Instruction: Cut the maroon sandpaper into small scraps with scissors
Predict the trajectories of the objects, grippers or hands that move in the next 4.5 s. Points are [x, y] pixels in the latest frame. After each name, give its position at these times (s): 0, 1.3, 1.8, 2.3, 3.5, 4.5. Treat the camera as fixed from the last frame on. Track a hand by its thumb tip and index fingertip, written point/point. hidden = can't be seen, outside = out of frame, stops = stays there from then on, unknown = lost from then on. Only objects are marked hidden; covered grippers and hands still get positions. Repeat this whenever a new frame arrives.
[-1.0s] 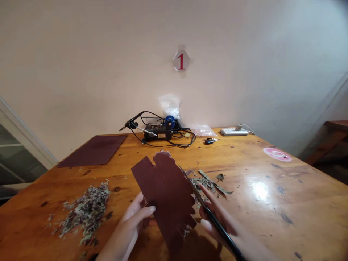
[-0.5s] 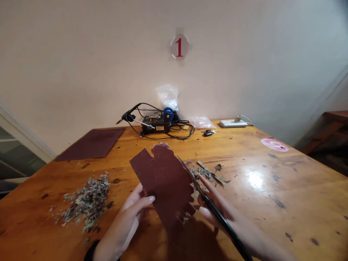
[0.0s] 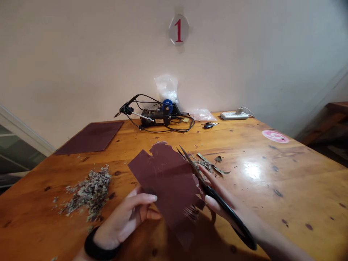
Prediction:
maroon sandpaper with jagged edge: [169, 187] hidden hidden [110, 193] [117, 192] [114, 195]
large black-handled scissors: [208, 190] [204, 206] stops
right hand: [203, 196]/[198, 165] [200, 233]/[195, 175] [201, 225]/[189, 176] [198, 215]/[195, 169] [193, 211]/[189, 172] [191, 211]/[191, 172]

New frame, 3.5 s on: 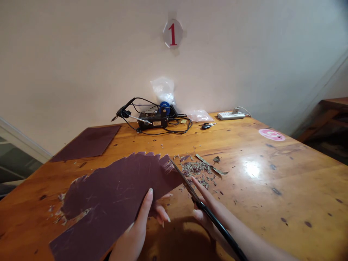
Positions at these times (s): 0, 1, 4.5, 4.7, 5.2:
maroon sandpaper with jagged edge: [114, 199] [111, 202] [137, 175] [133, 174] [138, 177]
large black-handled scissors: [202, 205] [202, 206] hidden [210, 222] hidden
left hand: [152, 193]/[159, 222] [153, 196]/[157, 220] [137, 187]/[125, 203] [136, 187]/[118, 203] [151, 191]/[130, 211]

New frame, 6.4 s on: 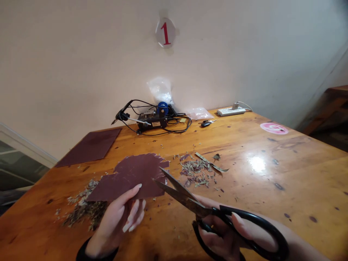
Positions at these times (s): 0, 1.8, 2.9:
large black-handled scissors: [211, 214] [212, 216] [212, 223]
left hand: [147, 188]/[126, 222] [142, 187]/[122, 227] [134, 189]/[108, 217]
right hand: [230, 226]/[184, 207] [223, 200]/[228, 241] [230, 224]/[183, 219]

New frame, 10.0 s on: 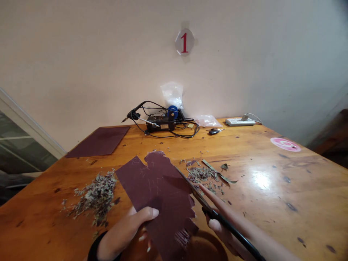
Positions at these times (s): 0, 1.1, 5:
right hand: [203, 220]/[196, 180] [206, 231]/[197, 213] [221, 220]/[207, 212]

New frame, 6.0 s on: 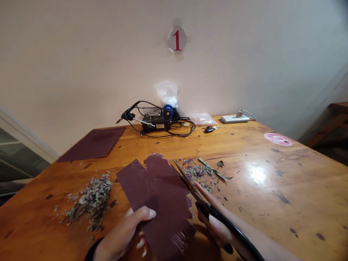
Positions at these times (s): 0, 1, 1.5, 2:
left hand: [158, 210]/[155, 216] [158, 208]/[149, 221] [159, 211]/[149, 234] [156, 211]/[154, 224]

